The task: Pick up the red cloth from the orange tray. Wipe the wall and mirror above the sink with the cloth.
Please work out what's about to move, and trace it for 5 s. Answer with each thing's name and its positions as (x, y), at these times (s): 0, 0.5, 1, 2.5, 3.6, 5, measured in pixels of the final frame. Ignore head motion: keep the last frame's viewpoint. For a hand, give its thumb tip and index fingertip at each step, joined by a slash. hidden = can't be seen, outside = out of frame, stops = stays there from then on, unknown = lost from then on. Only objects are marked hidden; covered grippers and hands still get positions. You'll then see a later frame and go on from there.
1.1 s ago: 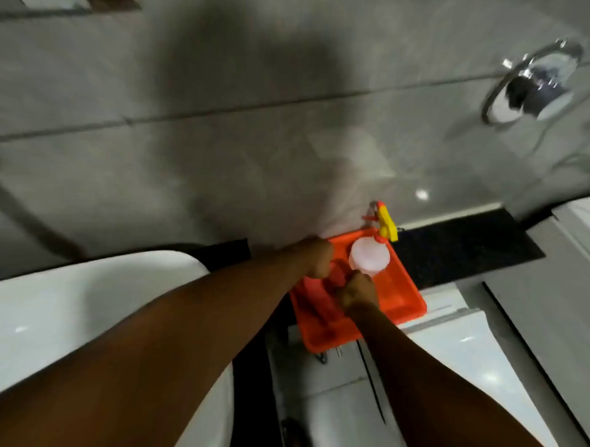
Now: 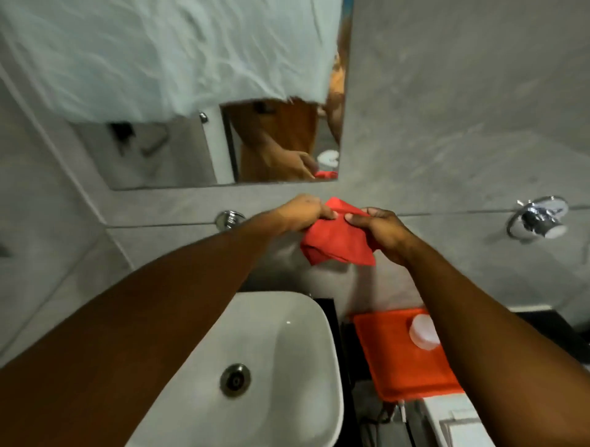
red cloth: (339, 237) (227, 221) (240, 221) (218, 238) (223, 287) (228, 295)
left hand: (331, 217)/(324, 217) (210, 203)/(201, 205) (235, 218)/(210, 214) (216, 215)/(235, 226) (201, 256)/(234, 264) (211, 262)/(237, 271)
right hand: (339, 215)/(342, 217) (225, 211)/(253, 209) (258, 193)/(268, 179) (278, 183)/(294, 149) (278, 182)/(294, 148) (277, 195)/(288, 158)

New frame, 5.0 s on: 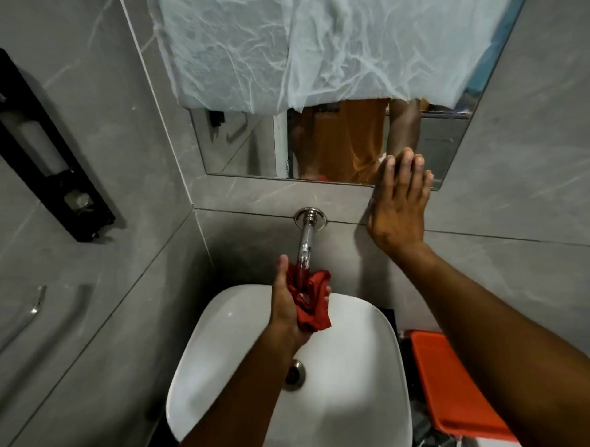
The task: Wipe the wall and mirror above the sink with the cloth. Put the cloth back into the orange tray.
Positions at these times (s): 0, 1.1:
red cloth: (311, 298) (462, 369)
left hand: (300, 262)/(319, 275) (459, 366)/(444, 348)
right hand: (371, 203)/(392, 165) (465, 385)/(462, 387)

